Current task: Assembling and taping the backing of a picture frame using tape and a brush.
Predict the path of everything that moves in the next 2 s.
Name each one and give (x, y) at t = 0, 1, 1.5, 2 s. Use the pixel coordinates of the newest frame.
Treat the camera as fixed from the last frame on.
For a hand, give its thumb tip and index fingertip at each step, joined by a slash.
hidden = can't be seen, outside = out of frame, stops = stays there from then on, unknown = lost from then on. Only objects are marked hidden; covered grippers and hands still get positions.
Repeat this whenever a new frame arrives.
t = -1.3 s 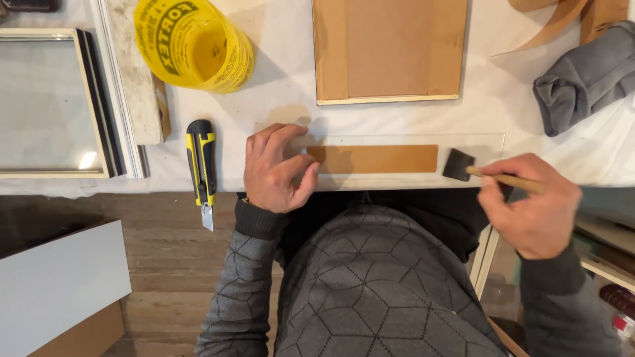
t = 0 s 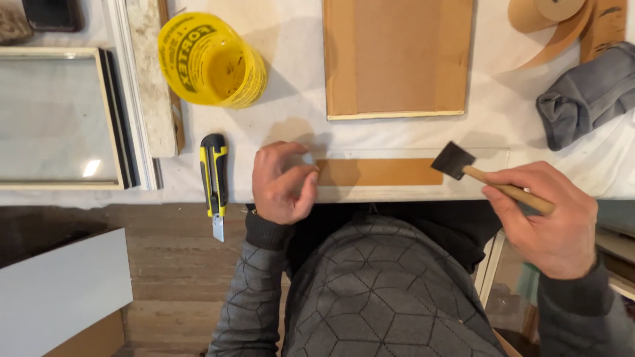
black foam brush with wooden handle: (486, 178) (327, 177) (326, 179) (300, 171)
left hand: (313, 175)/(312, 170) (245, 157)/(246, 167) (236, 163)/(246, 171) (233, 164)/(254, 176)
right hand: (496, 181)/(502, 172) (337, 192)/(328, 177) (337, 192)/(334, 178) (307, 190)/(316, 171)

